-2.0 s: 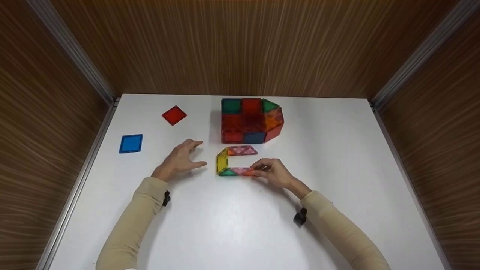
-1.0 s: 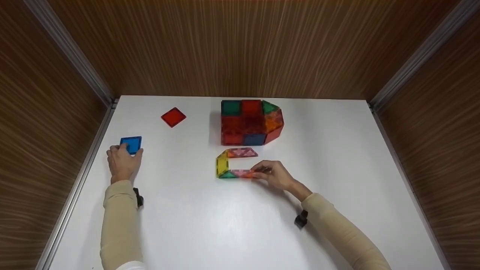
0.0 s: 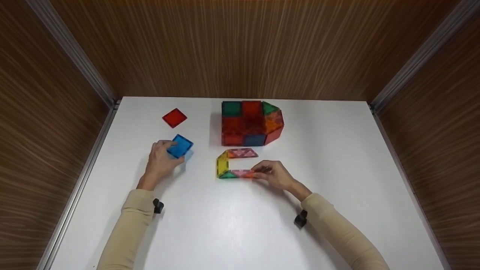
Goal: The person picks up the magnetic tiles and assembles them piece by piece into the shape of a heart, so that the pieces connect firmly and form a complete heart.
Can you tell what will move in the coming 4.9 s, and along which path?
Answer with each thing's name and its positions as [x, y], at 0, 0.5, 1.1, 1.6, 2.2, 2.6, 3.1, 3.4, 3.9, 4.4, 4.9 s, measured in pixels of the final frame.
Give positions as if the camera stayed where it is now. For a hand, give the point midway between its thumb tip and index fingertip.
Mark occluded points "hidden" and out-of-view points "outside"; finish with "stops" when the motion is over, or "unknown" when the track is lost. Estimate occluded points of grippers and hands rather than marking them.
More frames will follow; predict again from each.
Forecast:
blue square magnetic tile: [179, 146] [220, 155] [240, 160] [240, 163] [241, 171] stops
red square magnetic tile: [175, 118] [175, 118] [175, 118] [175, 118] [175, 118] [175, 118] [175, 118] [175, 118] [175, 119] [179, 130] [181, 131]
small multicolored trapezoid tile assembly: [236, 164] [236, 164] [236, 164] [237, 168] [238, 175] stops
left hand: [184, 148] [224, 158] [244, 163] [242, 166] [243, 174] [236, 164] [199, 134] [190, 130] [190, 131] [189, 137] [187, 134]
right hand: [256, 172] [257, 172] [258, 171] [257, 175] [259, 184] stops

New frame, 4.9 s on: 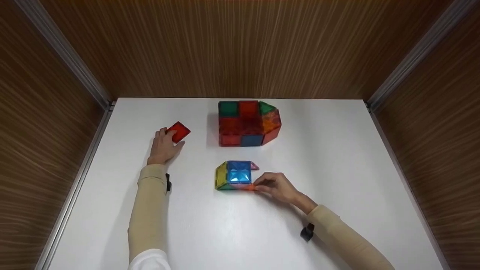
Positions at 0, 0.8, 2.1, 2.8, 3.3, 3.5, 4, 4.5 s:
red square magnetic tile: [178, 132] [198, 144] [258, 169] [260, 174] [256, 175] [257, 176] stops
left hand: [183, 135] [202, 148] [249, 170] [235, 172] [233, 172] [233, 173] [235, 176] [231, 169]
right hand: [258, 185] [262, 180] [260, 169] [261, 173] [259, 174] [260, 170] stops

